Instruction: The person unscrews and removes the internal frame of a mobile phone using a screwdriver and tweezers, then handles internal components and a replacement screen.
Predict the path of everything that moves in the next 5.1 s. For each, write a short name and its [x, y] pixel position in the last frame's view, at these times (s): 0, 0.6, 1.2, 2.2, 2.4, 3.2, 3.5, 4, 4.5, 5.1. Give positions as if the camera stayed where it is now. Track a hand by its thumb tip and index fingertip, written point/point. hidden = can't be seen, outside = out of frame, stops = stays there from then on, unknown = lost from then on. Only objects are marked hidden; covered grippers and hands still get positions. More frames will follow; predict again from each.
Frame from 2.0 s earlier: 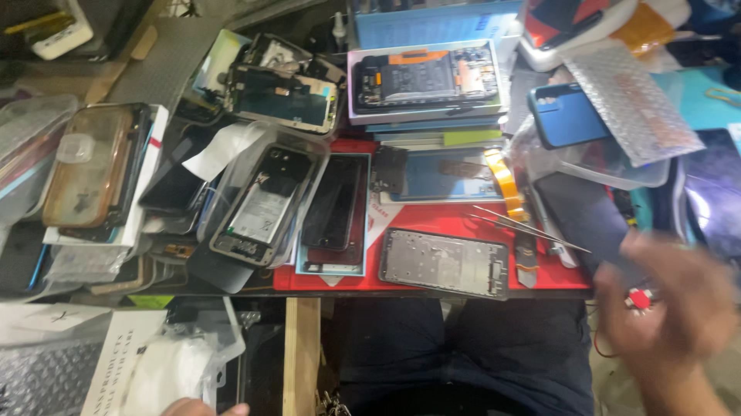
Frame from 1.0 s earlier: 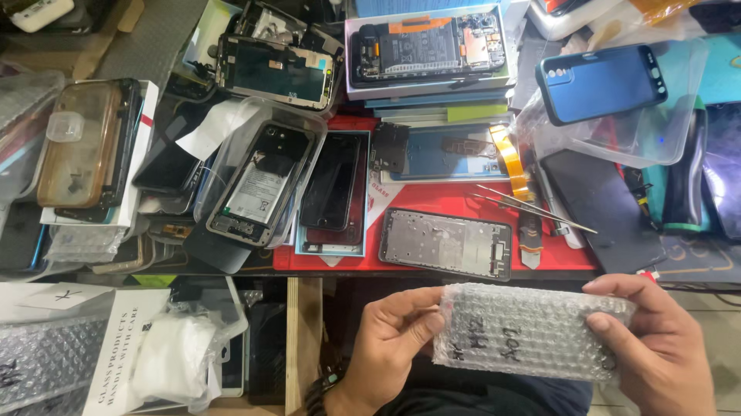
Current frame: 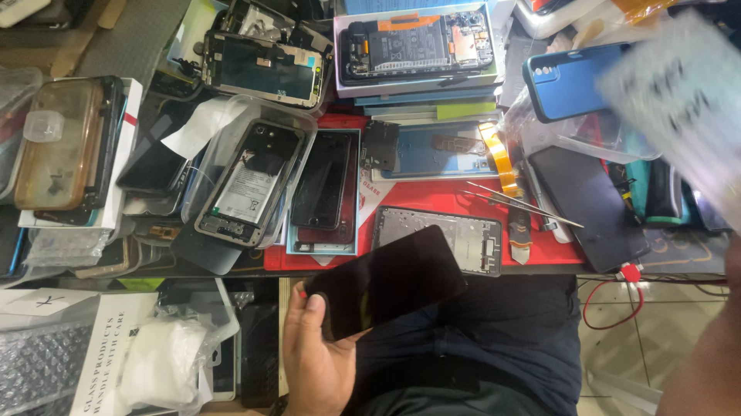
bubble wrap sleeve with handwriting: [685, 102] [550, 153] stops
black replacement screen: [386, 282] [493, 280] [550, 222] [535, 247] [546, 247] [566, 260] [554, 260] [550, 265] [514, 235] [481, 232]
phone body with metal midframe and orange flex cable: [446, 235] [446, 235] [441, 236] [432, 263] [432, 264] [438, 271] [440, 275] [440, 273] [448, 268] [444, 254]
left hand: [315, 295]/[326, 268] [415, 295]/[423, 253] [411, 276]/[410, 202] [406, 303]/[406, 226] [406, 303]/[406, 227] [407, 307]/[406, 231] [411, 315]/[412, 237] [415, 314]/[414, 236] [429, 311]/[420, 233] [439, 295]/[421, 199]
right hand: [733, 155]/[712, 151] [519, 317]/[528, 271] [561, 273]/[588, 226] [555, 301]/[576, 252] [563, 302]/[587, 250] [582, 312]/[609, 258] [579, 316]/[595, 260] [579, 325]/[595, 265] [535, 280]/[539, 236] [509, 306]/[529, 240]

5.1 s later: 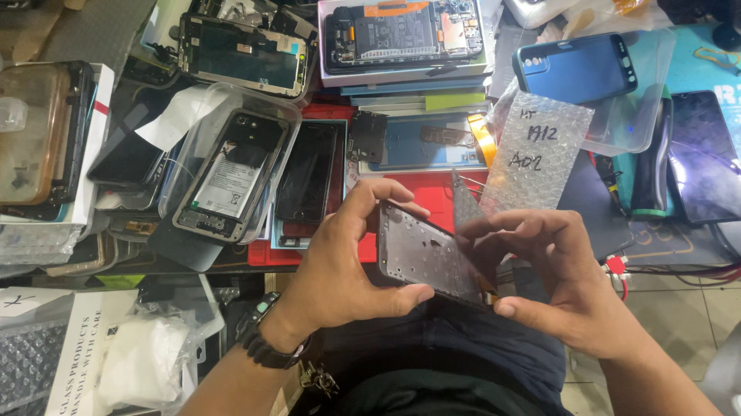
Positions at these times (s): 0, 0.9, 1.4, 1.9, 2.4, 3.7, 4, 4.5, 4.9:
black replacement screen: [470, 229] [442, 208] [443, 238] [428, 250] [436, 264] [454, 274] [441, 277] [422, 250] hidden
phone body with metal midframe and orange flex cable: [431, 257] [427, 254] [413, 255] [421, 266] [434, 272] [454, 262] [441, 272] [422, 254] [444, 237]
left hand: [427, 294]/[409, 195] [428, 293]/[407, 197] [426, 285]/[402, 190] [416, 295]/[400, 198] [415, 312]/[401, 198] [375, 270]/[390, 234] [387, 281]/[394, 251] [378, 251]/[371, 192] [393, 242]/[376, 203]
right hand: [497, 304]/[519, 237] [469, 289]/[490, 216] [474, 303]/[474, 239] [461, 312]/[443, 247] [458, 308]/[447, 260] [498, 285]/[506, 268] [495, 289]/[507, 269] [447, 292]/[457, 254] [501, 253]/[451, 230]

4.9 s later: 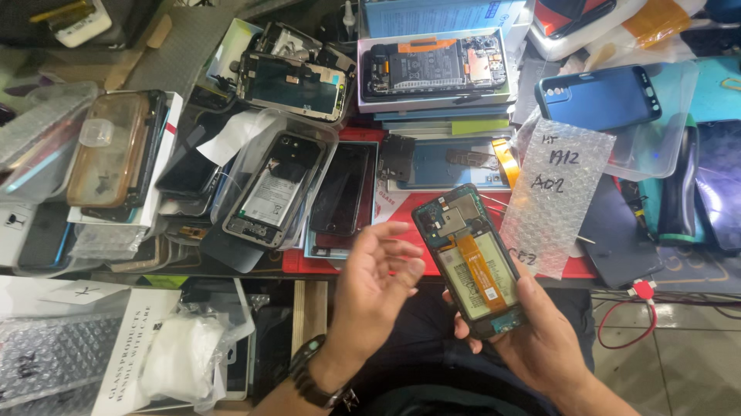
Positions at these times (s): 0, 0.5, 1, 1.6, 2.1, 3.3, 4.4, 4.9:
phone body with metal midframe and orange flex cable: [470, 261] [469, 281] [493, 281] [498, 278] [499, 276] [514, 281] [473, 309] [477, 325]
left hand: [420, 262]/[406, 225] [446, 264]/[455, 242] [496, 381]/[486, 337] [477, 340]/[476, 337] [475, 340]/[473, 335] [484, 354]/[477, 338] [488, 340]/[449, 249] [479, 333]/[478, 305]
right hand: [528, 279]/[478, 254] [513, 289]/[459, 271] [524, 323]/[464, 282] [519, 317]/[473, 274] [514, 318]/[475, 275] [525, 327]/[481, 271] [491, 342]/[484, 309] [491, 354]/[485, 327]

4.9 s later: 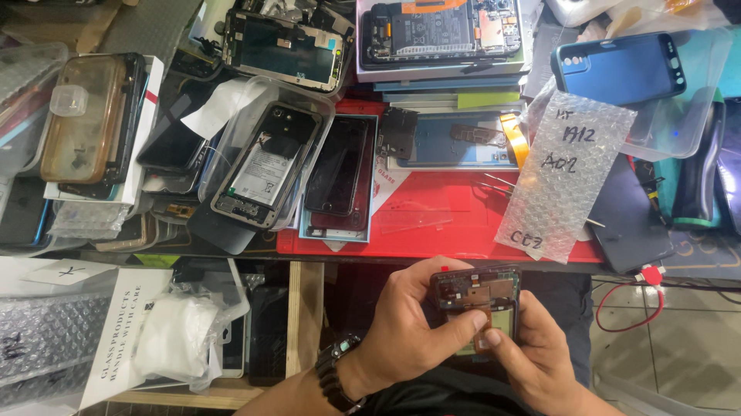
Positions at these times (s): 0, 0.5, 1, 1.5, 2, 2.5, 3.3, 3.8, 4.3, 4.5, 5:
phone body with metal midframe and orange flex cable: [478, 306] [475, 310] [470, 314] [472, 314] [471, 315] [481, 321] [477, 325] [476, 328] [481, 332] stops
left hand: [483, 317]/[482, 288] [480, 316]/[481, 294] [474, 315]/[476, 302] [475, 318]/[476, 298] [475, 318]/[473, 304] [462, 322]/[467, 293] [461, 323]/[462, 307] [462, 328]/[464, 313] [461, 331]/[463, 318] stops
right hand: [489, 333]/[484, 306] [489, 339]/[486, 312] [480, 346]/[484, 310] [481, 345]/[484, 311] [481, 345]/[485, 312] [499, 352]/[496, 318] [498, 361]/[492, 324] [494, 359]/[497, 323] [495, 358]/[502, 326] [494, 358]/[503, 327] [494, 364]/[497, 329]

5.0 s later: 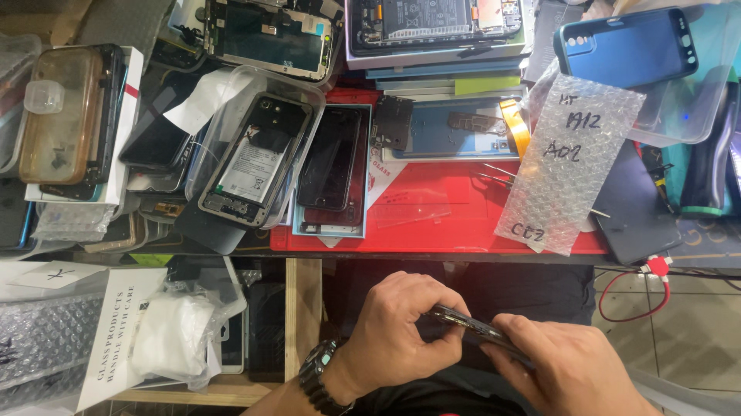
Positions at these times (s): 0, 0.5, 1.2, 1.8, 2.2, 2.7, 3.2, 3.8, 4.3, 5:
phone body with metal midframe and orange flex cable: [480, 330] [481, 331] [479, 330] [479, 331] [481, 330] [483, 331] [477, 323] [499, 328] [492, 329] [488, 327]
left hand: [458, 329]/[457, 317] [459, 332]/[459, 320] [459, 333]/[459, 320] [455, 337]/[457, 324] [460, 333]/[466, 316] [460, 331]/[464, 307] [466, 324]/[467, 303] [484, 337]/[484, 319] [481, 332]/[477, 317] [481, 329]/[472, 318]
right hand: [493, 359]/[497, 323] [501, 359]/[500, 326] [495, 358]/[499, 323] [496, 359]/[496, 325] [504, 362]/[504, 329] [496, 356]/[498, 328] [494, 348]/[492, 326] [493, 334]/[497, 319] [488, 330]/[492, 317] [485, 328]/[490, 314]

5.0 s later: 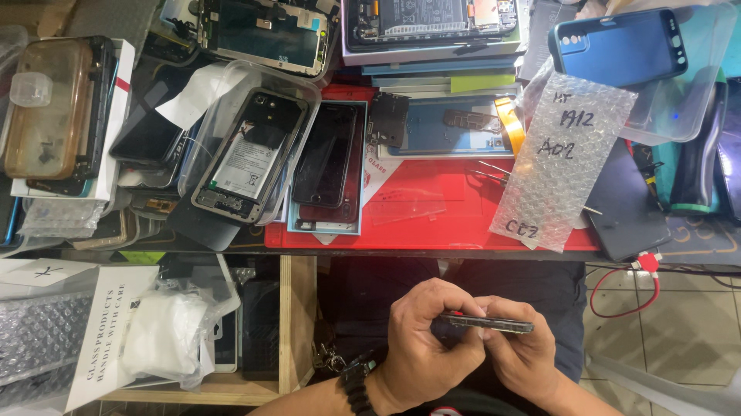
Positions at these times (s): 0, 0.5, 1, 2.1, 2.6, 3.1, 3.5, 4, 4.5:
phone body with metal midframe and orange flex cable: [486, 324] [486, 318] [482, 315] [487, 303] [479, 307] [489, 320] [495, 344] [451, 286] [430, 272]
left hand: [481, 325]/[472, 314] [481, 323]/[472, 310] [484, 320]/[469, 309] [471, 312]/[469, 300] [465, 310]/[468, 304] [441, 323]/[459, 259] [457, 323]/[457, 311] [417, 318]/[422, 312] [404, 307]/[412, 293]
right hand: [482, 325]/[488, 311] [481, 326]/[486, 307] [482, 326]/[485, 309] [485, 324]/[485, 307] [478, 324]/[478, 307] [497, 317]/[478, 297] [496, 326]/[468, 312] [482, 318]/[483, 289] [455, 275]/[458, 266]

